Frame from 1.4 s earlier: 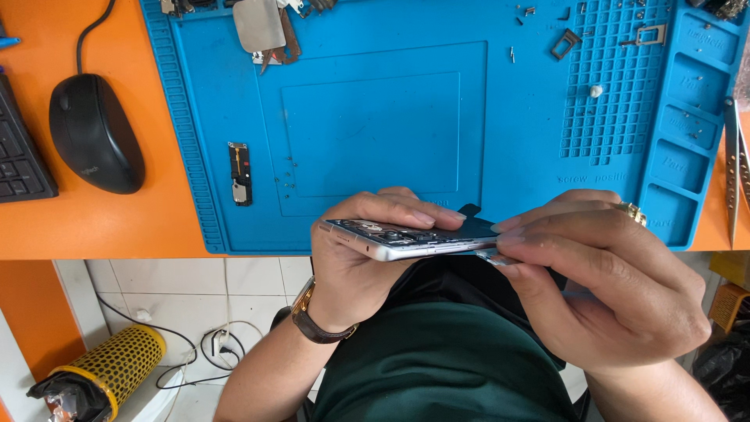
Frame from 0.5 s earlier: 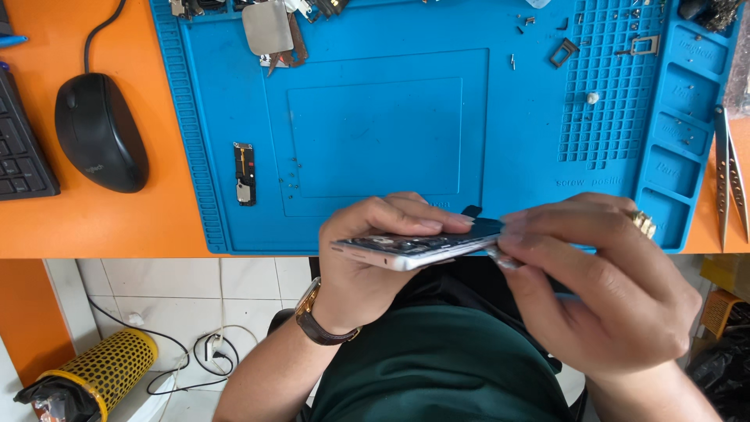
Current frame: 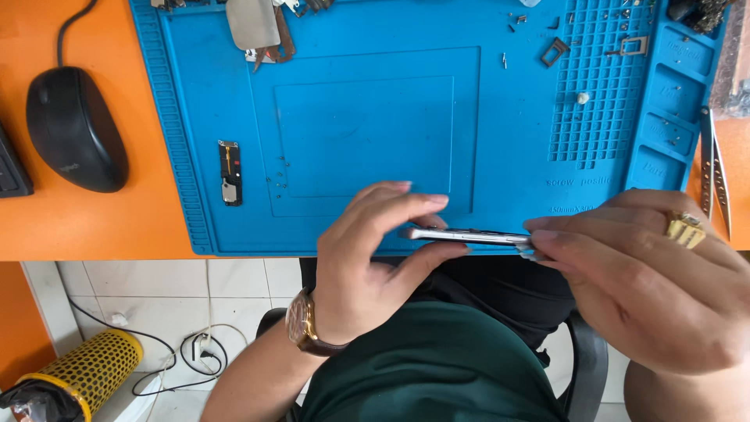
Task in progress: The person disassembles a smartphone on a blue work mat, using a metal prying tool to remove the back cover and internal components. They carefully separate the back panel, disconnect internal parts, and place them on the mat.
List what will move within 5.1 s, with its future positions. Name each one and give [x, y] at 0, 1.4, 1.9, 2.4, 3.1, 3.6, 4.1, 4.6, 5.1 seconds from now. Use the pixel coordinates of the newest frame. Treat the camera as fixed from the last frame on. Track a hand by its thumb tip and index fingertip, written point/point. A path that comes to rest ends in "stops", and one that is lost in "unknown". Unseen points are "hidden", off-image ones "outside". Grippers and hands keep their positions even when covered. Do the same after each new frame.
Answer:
smartphone with back cover removed: [486, 237] [467, 243] [491, 244] [483, 250] [482, 249] [486, 246] [489, 243] [484, 246] [480, 248]
double-edge razor blade: [530, 252] [502, 266] [646, 111] stops
left hand: [461, 250]/[438, 204] [463, 264]/[458, 263] [480, 270]/[444, 265] [480, 288]/[464, 270] [538, 291]/[516, 283] [559, 296]/[536, 273] [566, 289]/[535, 272] [554, 295]/[530, 284] [573, 313]/[531, 290]
right hand: [550, 254]/[541, 240] [519, 271]/[507, 249] [639, 258]/[656, 222] [564, 293]/[575, 292] [580, 290]/[586, 289] [586, 286]/[596, 289] [601, 271]/[589, 262] [594, 289]/[584, 274] [593, 293]/[579, 281]

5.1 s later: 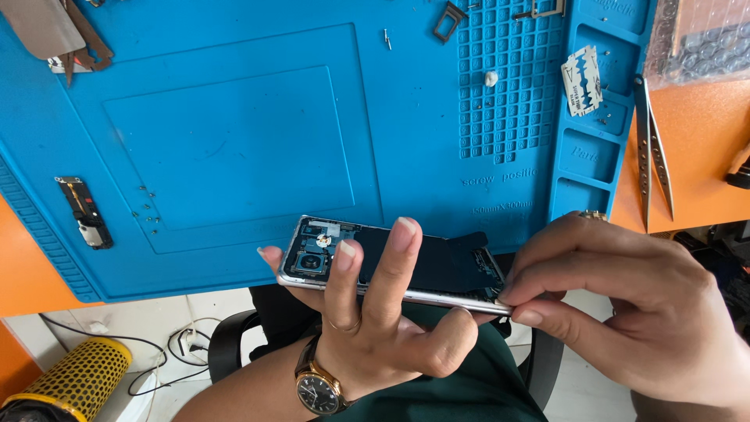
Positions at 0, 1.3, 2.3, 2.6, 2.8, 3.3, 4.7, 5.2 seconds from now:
left hand: [502, 331]/[452, 315] [499, 320]/[458, 321] [516, 313]/[467, 310] [513, 312]/[468, 313] [519, 310]/[469, 313] [526, 311]/[468, 312] [434, 320]/[381, 301] [429, 311]/[370, 299]
right hand: [518, 312]/[505, 297] [512, 321]/[498, 296] [513, 315]/[500, 297] [508, 315]/[496, 298] [508, 309]/[497, 299] [504, 316]/[499, 296] [476, 331]/[476, 322] [460, 324]/[454, 315]

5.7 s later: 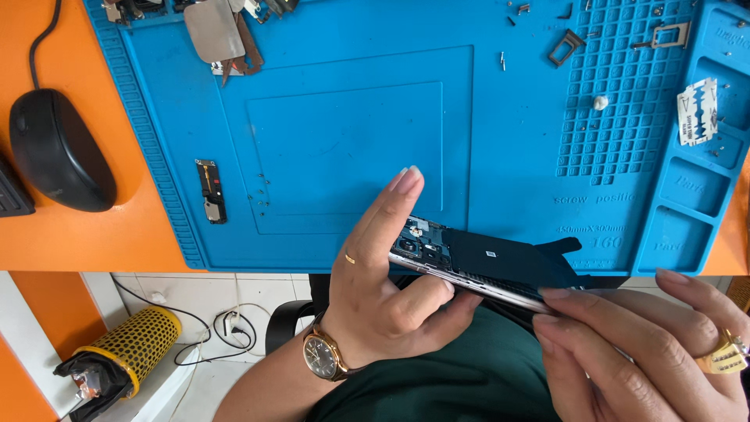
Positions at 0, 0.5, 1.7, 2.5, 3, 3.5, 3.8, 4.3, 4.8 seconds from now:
smartphone with back cover removed: [480, 264] [485, 264] [507, 278] [499, 269] [443, 325] [393, 312] [398, 320] [396, 328] [390, 334]
left hand: [482, 295]/[437, 284] [484, 286]/[440, 282] [551, 321]/[485, 280] [569, 299]/[510, 296] [543, 342]/[415, 377] [504, 363]/[349, 380] [495, 363]/[351, 386] [488, 373]/[341, 398] [484, 383]/[340, 404]
right hand: [540, 335]/[539, 318] [540, 324]/[540, 319] [663, 307]/[642, 280] [627, 330]/[605, 296] [497, 392]/[510, 341] [467, 349]/[477, 372] [462, 374]/[467, 390] [444, 381]/[447, 396] [439, 388]/[443, 404]

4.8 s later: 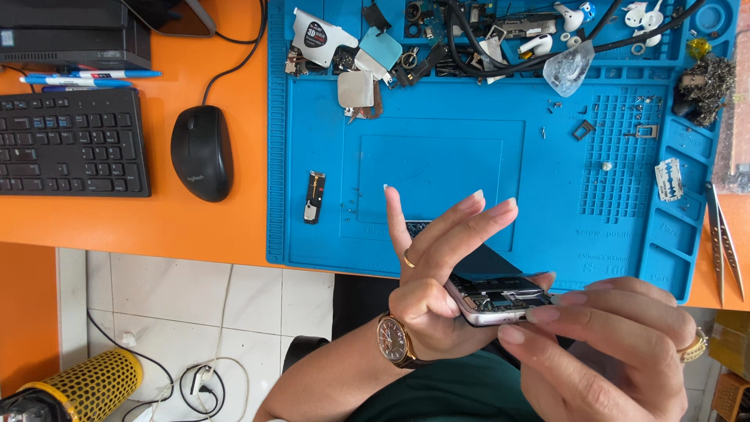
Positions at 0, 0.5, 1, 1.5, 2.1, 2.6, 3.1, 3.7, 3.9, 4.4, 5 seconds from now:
smartphone with back cover removed: [478, 273] [473, 266] [323, 214] [247, 228] [391, 233] [524, 300] [534, 303] [547, 293] [551, 285] [529, 293] [544, 277]
thin translucent plastic pry card: hidden hidden hidden hidden [505, 323] [747, 356] outside [680, 351] [685, 328] [677, 339] [630, 369]
left hand: [550, 293]/[456, 301] [545, 277]/[442, 279] [336, 234]/[236, 171] [249, 248]/[186, 185] [460, 266]/[357, 209] [578, 318]/[500, 308] [591, 340]/[582, 354] [637, 341]/[608, 328] [621, 300]/[602, 310] [565, 336]/[550, 337] [567, 307]/[556, 300]
right hand: [504, 328]/[511, 331] [493, 339]/[495, 331] [486, 282]/[486, 244] [481, 268]/[489, 272] [499, 361]/[482, 357] [736, 361]/[737, 352] outside/[695, 402] [678, 340]/[678, 343] [677, 321]/[677, 318] [670, 338]/[681, 330] [640, 387]/[646, 350]

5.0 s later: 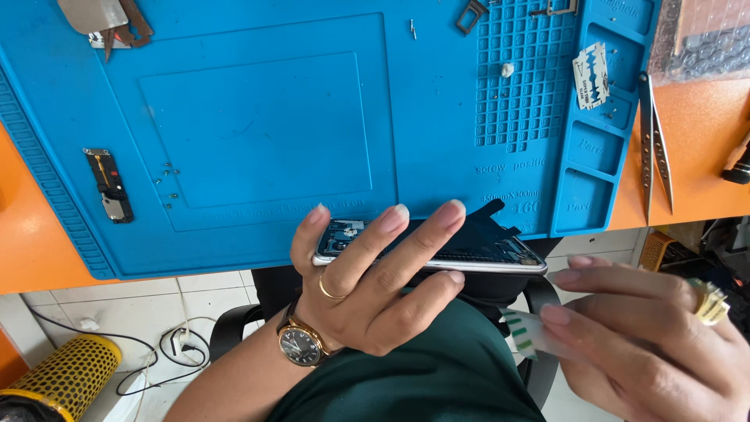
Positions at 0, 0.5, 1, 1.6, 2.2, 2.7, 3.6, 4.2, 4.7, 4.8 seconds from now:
smartphone with back cover removed: [431, 246] [425, 249] [426, 251] [419, 253] [422, 259] [320, 371] [357, 381] stops
thin translucent plastic pry card: [537, 335] [585, 323] [518, 312] [469, 290] hidden hidden hidden [466, 345] [413, 344] [412, 343]
left hand: [459, 284]/[446, 275] [457, 278]/[436, 287] [459, 279]/[439, 288] [455, 309]/[414, 304] [346, 380]/[222, 300] [224, 351]/[316, 336] [315, 346]/[394, 340] [330, 340]/[425, 344] [370, 344]/[393, 386] [370, 342]/[395, 387]
right hand: [548, 351]/[554, 314] [595, 325]/[602, 301] [550, 345]/[527, 298] [501, 306]/[485, 280] [446, 279]/[449, 257] [377, 372]/[374, 361] [411, 343]/[416, 356] [438, 345]/[441, 345] [416, 346]/[422, 337] [416, 346]/[421, 340]

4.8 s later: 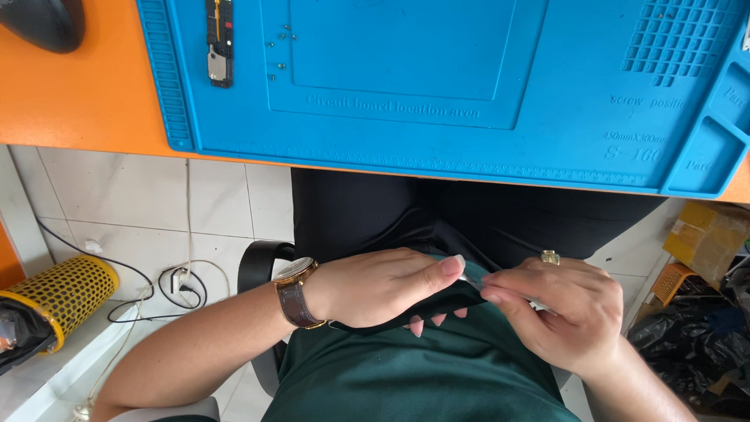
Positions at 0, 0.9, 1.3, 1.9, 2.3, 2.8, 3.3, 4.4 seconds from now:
smartphone with back cover removed: [428, 306] [410, 309] [407, 309] [400, 311] [355, 235] [357, 255] [374, 275] [402, 309]
thin translucent plastic pry card: [480, 284] [464, 275] [489, 284] [548, 298] [468, 301] [443, 319] [426, 330] hidden
left hand: [458, 262]/[452, 325] [447, 244]/[461, 322] [429, 235]/[460, 329] [158, 311]/[363, 152] [255, 213]/[339, 121] [277, 243]/[346, 200] [315, 233]/[392, 213] [359, 270]/[430, 262]
right hand: [485, 286]/[490, 282] [472, 284]/[478, 277] [465, 300]/[461, 280] [503, 316]/[505, 279] [474, 311]/[448, 280] [447, 304]/[446, 311] [426, 319]/[434, 321] [443, 302]/[447, 307]

